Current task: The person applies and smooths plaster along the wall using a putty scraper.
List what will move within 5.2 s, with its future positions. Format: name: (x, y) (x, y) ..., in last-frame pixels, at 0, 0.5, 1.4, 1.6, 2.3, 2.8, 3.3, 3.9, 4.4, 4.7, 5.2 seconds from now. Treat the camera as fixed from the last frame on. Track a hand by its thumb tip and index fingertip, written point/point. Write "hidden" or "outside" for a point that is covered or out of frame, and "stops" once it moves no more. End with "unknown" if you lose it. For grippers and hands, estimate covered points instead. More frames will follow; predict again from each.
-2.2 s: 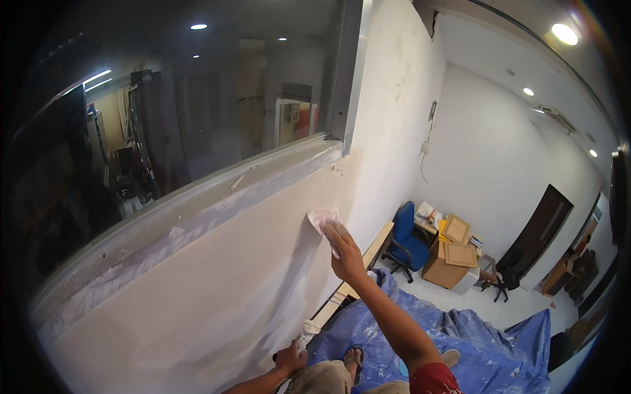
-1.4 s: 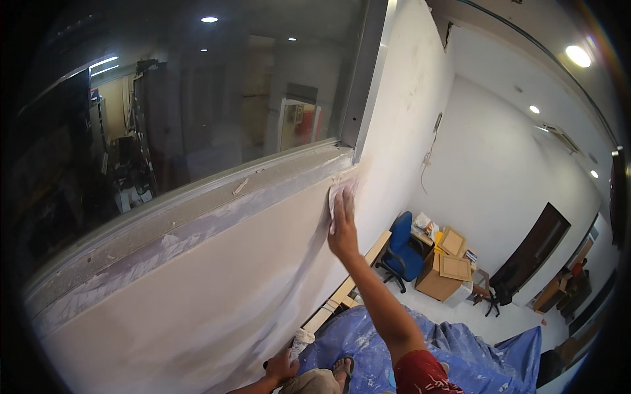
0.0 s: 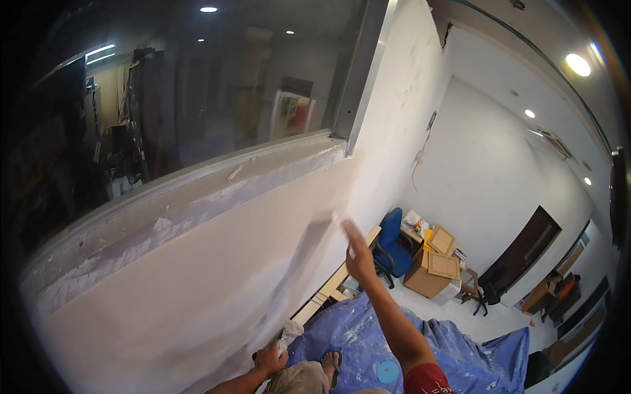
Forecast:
wide flat reddish plaster scraper: (342, 228) (340, 218) (356, 172) (348, 204) (342, 218) (333, 198) (370, 166) (362, 220) (356, 180) (353, 171) (361, 202)
right hand: (351, 245)/(344, 223) (355, 238)/(342, 221) (358, 201)/(353, 175) (359, 229)/(344, 205) (351, 240)/(340, 216) (332, 222)/(331, 195) (369, 189)/(371, 162) (366, 238)/(363, 215) (358, 209)/(351, 187) (356, 199)/(345, 182) (361, 221)/(366, 195)

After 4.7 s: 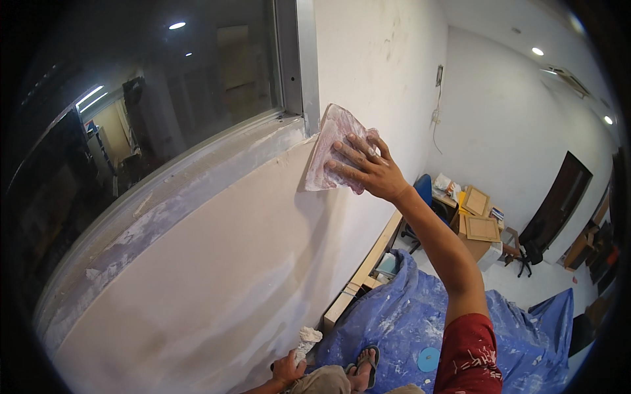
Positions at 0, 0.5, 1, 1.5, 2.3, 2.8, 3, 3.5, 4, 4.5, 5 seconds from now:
wide flat reddish plaster scraper: (338, 149) (356, 185) (326, 193) (325, 158) (340, 162) (346, 156) (338, 143) (348, 187) (327, 234) (300, 256) (324, 255)
right hand: (352, 182)/(329, 165) (363, 207)/(358, 176) (326, 217)/(321, 187) (325, 193)/(321, 157) (340, 191)/(334, 159) (358, 185)/(346, 156) (349, 172)/(336, 143) (359, 213)/(345, 186) (343, 257)/(323, 238) (321, 279)/(296, 260) (336, 269)/(319, 249)

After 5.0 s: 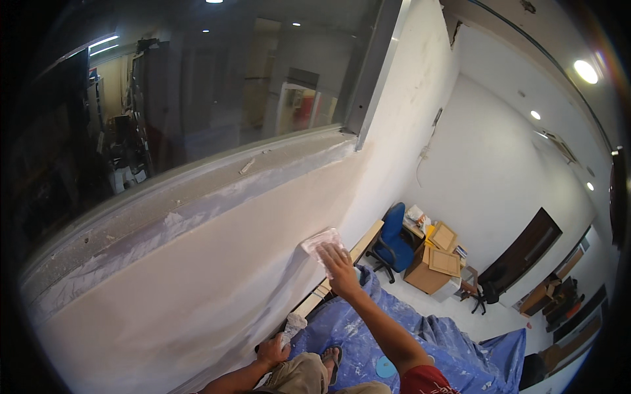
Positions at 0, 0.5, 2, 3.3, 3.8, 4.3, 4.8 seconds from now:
wide flat reddish plaster scraper: (324, 249) (297, 228) (388, 178) (362, 192) (296, 242) (301, 246) (297, 216)
right hand: (331, 263)/(322, 243) (302, 255)/(294, 228) (389, 188)/(389, 170) (364, 200)/(365, 182) (306, 273)/(296, 248) (303, 269)/(292, 253) (289, 248)/(281, 229)

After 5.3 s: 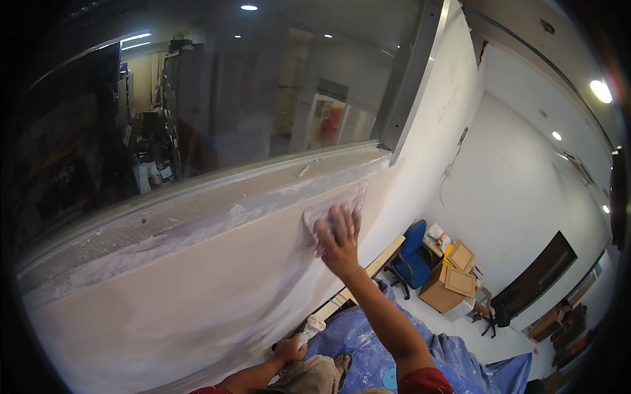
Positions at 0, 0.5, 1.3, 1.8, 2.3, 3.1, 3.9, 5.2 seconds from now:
wide flat reddish plaster scraper: (334, 215) (369, 205) (346, 220) (373, 308) (364, 346) (375, 313) (349, 239) (345, 220)
black-handled putty knife loaded with plaster: (311, 329) (309, 330) (308, 331) (313, 329) (330, 339) (303, 321) (299, 332) (301, 331)
left hand: (305, 345)/(298, 334) (305, 346)/(299, 335) (304, 347)/(296, 337) (306, 345)/(300, 332) (324, 360)/(320, 344) (303, 339)/(294, 331) (298, 348)/(289, 340) (299, 348)/(289, 338)
right hand: (315, 245)/(316, 226) (354, 230)/(364, 202) (341, 246)/(336, 228) (381, 314)/(380, 306) (373, 360)/(369, 344) (386, 320)/(382, 313) (345, 261)/(340, 243) (341, 246)/(336, 224)

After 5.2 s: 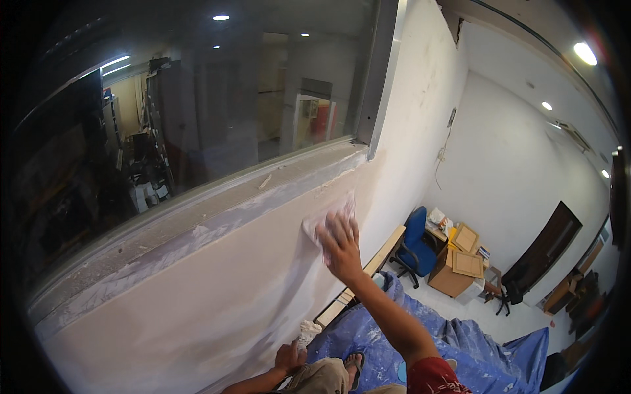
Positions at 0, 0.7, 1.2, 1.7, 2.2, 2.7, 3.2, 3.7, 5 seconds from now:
wide flat reddish plaster scraper: (330, 221) (318, 249) (321, 253) (302, 264) (305, 220) (315, 212) (308, 223) (364, 209) (353, 206)
right hand: (331, 247)/(321, 226) (325, 272)/(311, 257) (328, 273)/(314, 256) (314, 286)/(298, 271) (294, 256)/(287, 234) (310, 251)/(301, 225) (300, 262)/(292, 235) (358, 238)/(364, 206) (352, 229)/(354, 208)

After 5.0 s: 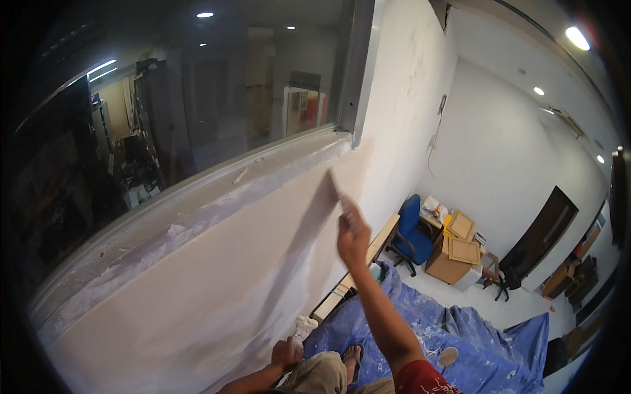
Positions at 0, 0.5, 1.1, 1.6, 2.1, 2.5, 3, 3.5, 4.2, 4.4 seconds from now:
wide flat reddish plaster scraper: (340, 196) (343, 184) (356, 172) (283, 267) (312, 218) (360, 176) (281, 275) (351, 175) (356, 180) (345, 174)
right hand: (341, 220)/(341, 198) (337, 214)/(332, 191) (359, 201)/(359, 171) (306, 287)/(288, 263) (309, 248)/(299, 230) (359, 202)/(361, 174) (304, 293)/(290, 270) (347, 198)/(344, 179) (354, 200)/(360, 171) (340, 202)/(346, 171)

